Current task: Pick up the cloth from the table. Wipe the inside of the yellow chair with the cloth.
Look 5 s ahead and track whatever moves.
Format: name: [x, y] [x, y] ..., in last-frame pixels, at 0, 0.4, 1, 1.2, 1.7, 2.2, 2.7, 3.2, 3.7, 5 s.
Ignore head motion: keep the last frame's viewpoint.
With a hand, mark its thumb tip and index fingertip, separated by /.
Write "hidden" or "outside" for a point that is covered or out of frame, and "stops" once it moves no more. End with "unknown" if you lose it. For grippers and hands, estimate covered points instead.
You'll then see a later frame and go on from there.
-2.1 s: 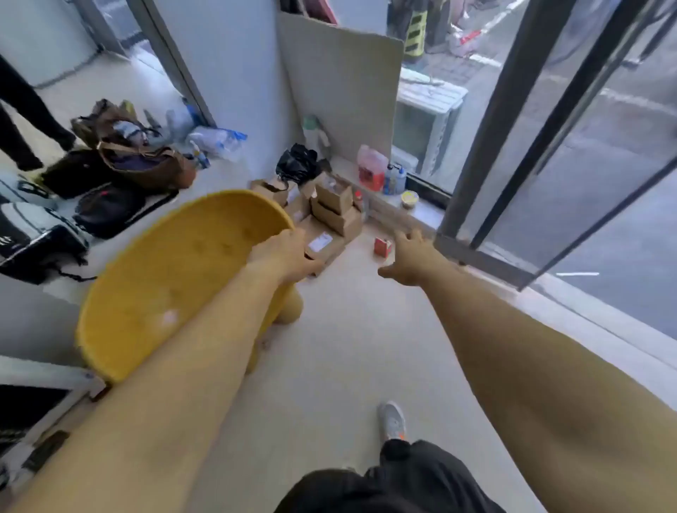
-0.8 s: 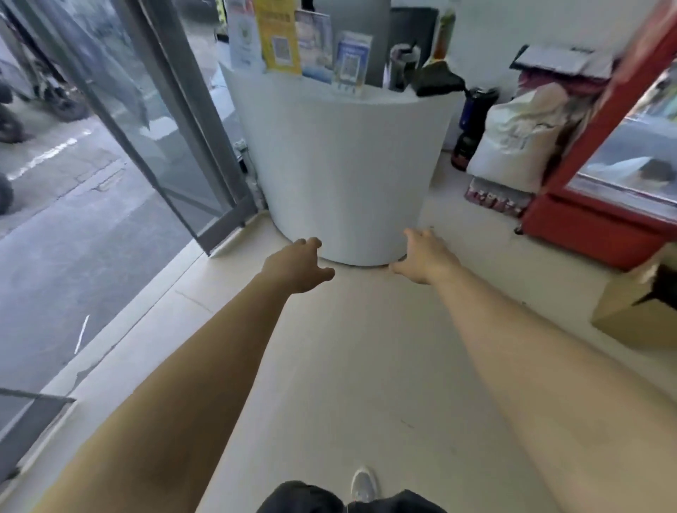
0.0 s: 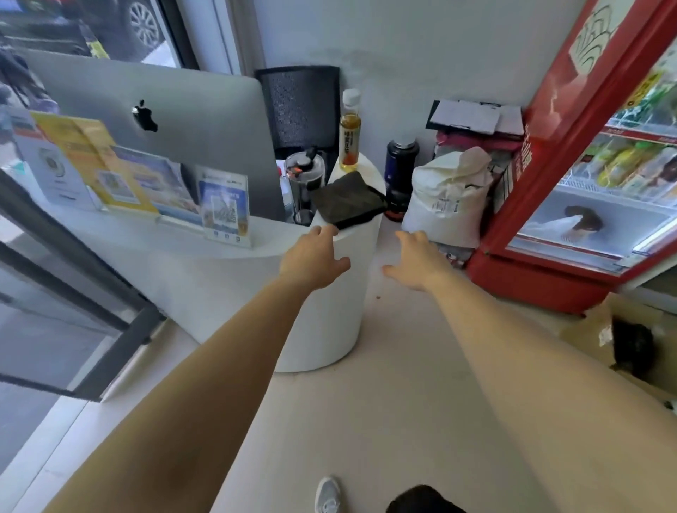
dark grey cloth: [348, 200] [347, 192] [363, 223] [348, 292] outside hidden hidden hidden hidden hidden
left hand: [348, 259]/[334, 230] [365, 228]/[344, 199] [353, 228]/[347, 218] [329, 282]/[325, 288] outside unknown
right hand: [383, 268]/[399, 233] [371, 228]/[367, 193] [380, 215]/[376, 220] [352, 266]/[352, 269] outside unknown

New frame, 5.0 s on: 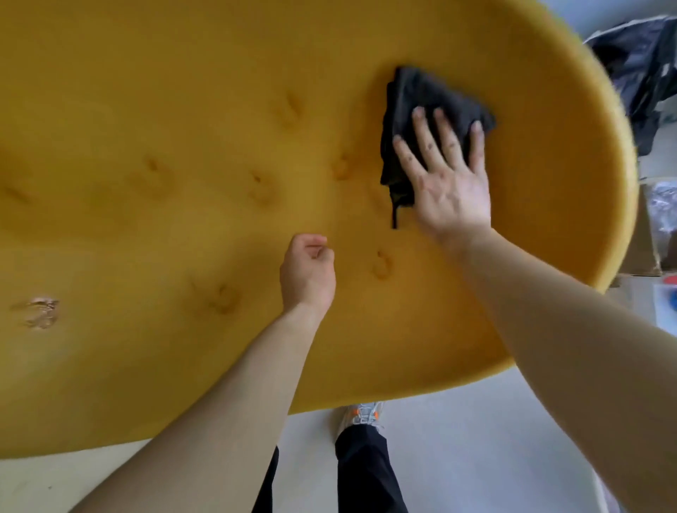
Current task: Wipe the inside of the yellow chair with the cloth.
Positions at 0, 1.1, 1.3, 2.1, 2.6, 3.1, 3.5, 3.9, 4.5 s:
dark grey cloth: [427, 129] [361, 215] [311, 309] [355, 159] [364, 294] [433, 185] [472, 276] [465, 322] [386, 346]
left hand: [322, 249]/[326, 241] [308, 318]/[306, 315] [284, 321]/[288, 323] [276, 256]/[279, 248] [379, 281]/[338, 260] [431, 157]/[386, 148] [483, 245]/[457, 228] [474, 298]/[455, 281] [391, 327]/[385, 305]
right hand: [414, 177]/[404, 133] [368, 237]/[359, 203] [327, 343]/[310, 308] [373, 177]/[361, 155] [405, 304]/[398, 270] [562, 265]/[638, 211] [559, 267]/[633, 211] [558, 269]/[630, 214] [411, 351]/[427, 302]

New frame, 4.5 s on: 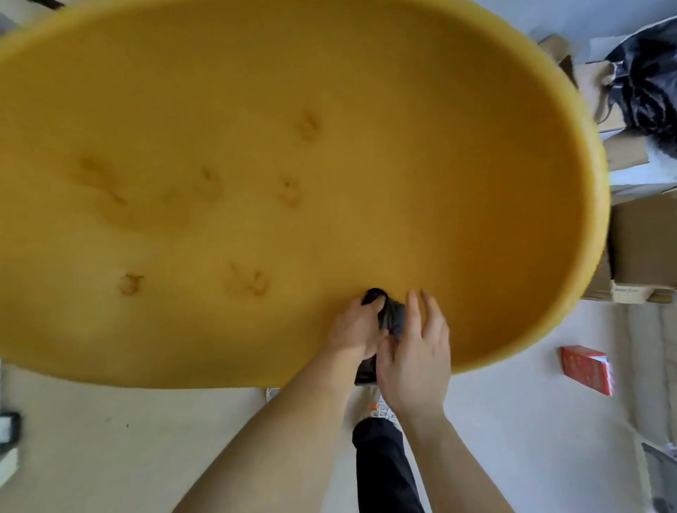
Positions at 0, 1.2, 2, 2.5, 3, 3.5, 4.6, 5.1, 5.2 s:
dark grey cloth: [381, 332] [275, 247] [198, 287] [36, 245] [48, 282] [75, 299] [288, 74] [283, 72] [273, 16]
left hand: [392, 317]/[391, 298] [185, 338]/[188, 335] [114, 322]/[127, 323] outside outside outside [243, 204]/[247, 205] [242, 166]/[250, 179] [236, 151]/[247, 164]
right hand: [396, 334]/[414, 292] [276, 279]/[285, 257] [213, 313]/[208, 291] [23, 254]/[51, 229] [36, 297]/[56, 270] [63, 302]/[80, 275] [305, 74]/[286, 57] [296, 66]/[271, 53] [289, 20]/[260, 1]

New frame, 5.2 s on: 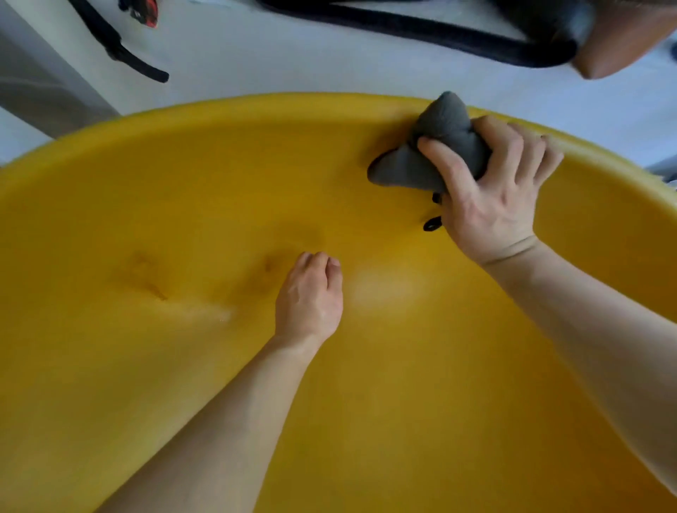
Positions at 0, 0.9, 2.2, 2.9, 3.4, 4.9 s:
dark grey cloth: [439, 150] [432, 356] [221, 415] [235, 360] [176, 407] [308, 240]
left hand: [332, 259]/[335, 270] [399, 345]/[399, 345] [114, 443]/[109, 396] outside outside [190, 299]/[160, 235]
right hand: [455, 157]/[431, 134] [443, 371]/[430, 341] [211, 444]/[195, 425] [226, 382]/[205, 368] [160, 425]/[156, 399] [309, 263]/[285, 234]

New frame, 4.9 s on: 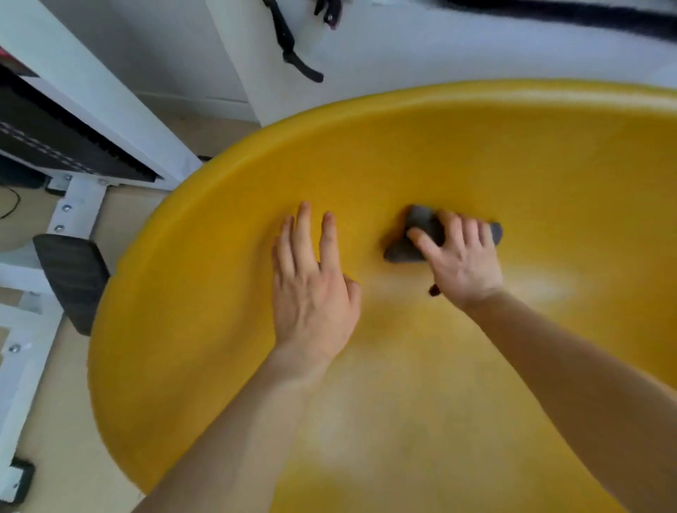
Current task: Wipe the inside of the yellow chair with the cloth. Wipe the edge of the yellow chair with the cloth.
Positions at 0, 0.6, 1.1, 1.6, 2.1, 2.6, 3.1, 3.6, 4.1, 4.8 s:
dark grey cloth: [436, 236] [448, 344] [382, 352] [277, 423] outside outside [109, 361] [141, 342] [144, 384] [151, 419]
left hand: [341, 282]/[321, 220] [374, 317]/[376, 287] [314, 343]/[322, 325] [233, 404]/[216, 361] outside outside outside [109, 287]/[112, 293] [79, 367]/[104, 358] [106, 415]/[111, 393]
right hand: [432, 260]/[415, 228] [446, 351]/[427, 327] [367, 362]/[371, 340] [271, 386]/[254, 373] [188, 458]/[161, 474] [255, 462]/[199, 465] [200, 375]/[193, 351] [145, 208]/[165, 176] [140, 223]/[175, 200] [117, 292]/[123, 250]

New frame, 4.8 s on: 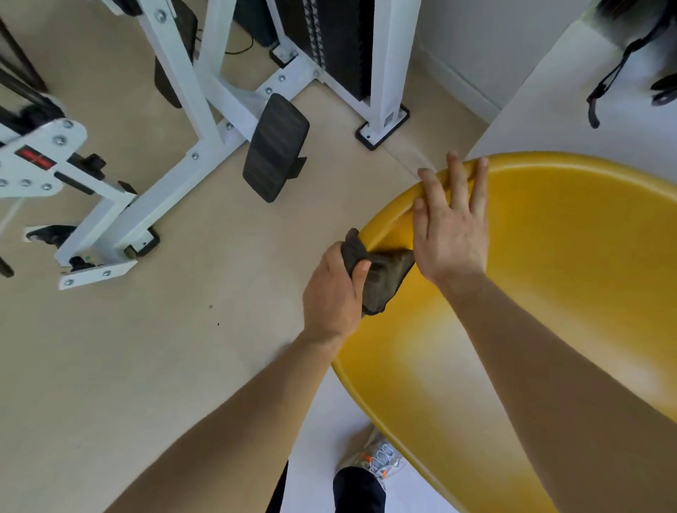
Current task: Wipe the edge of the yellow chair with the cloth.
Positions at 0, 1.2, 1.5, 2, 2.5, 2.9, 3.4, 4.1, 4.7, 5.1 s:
dark grey cloth: [370, 274] [396, 197] [362, 276] [385, 215] [431, 195] [527, 168] [631, 196] outside outside outside
left hand: [366, 256]/[342, 242] [435, 143]/[421, 152] [346, 261]/[338, 247] [417, 156]/[406, 177] [355, 222]/[368, 241] [403, 180]/[401, 203] [431, 159]/[422, 183] [568, 164]/[599, 135] [666, 221]/outside outside
right hand: [424, 196]/[428, 170] [424, 211]/[439, 163] [422, 197]/[427, 171] [442, 189]/[446, 154] [378, 202]/[391, 189] [501, 135]/[503, 158] [663, 171]/[666, 193] outside outside outside

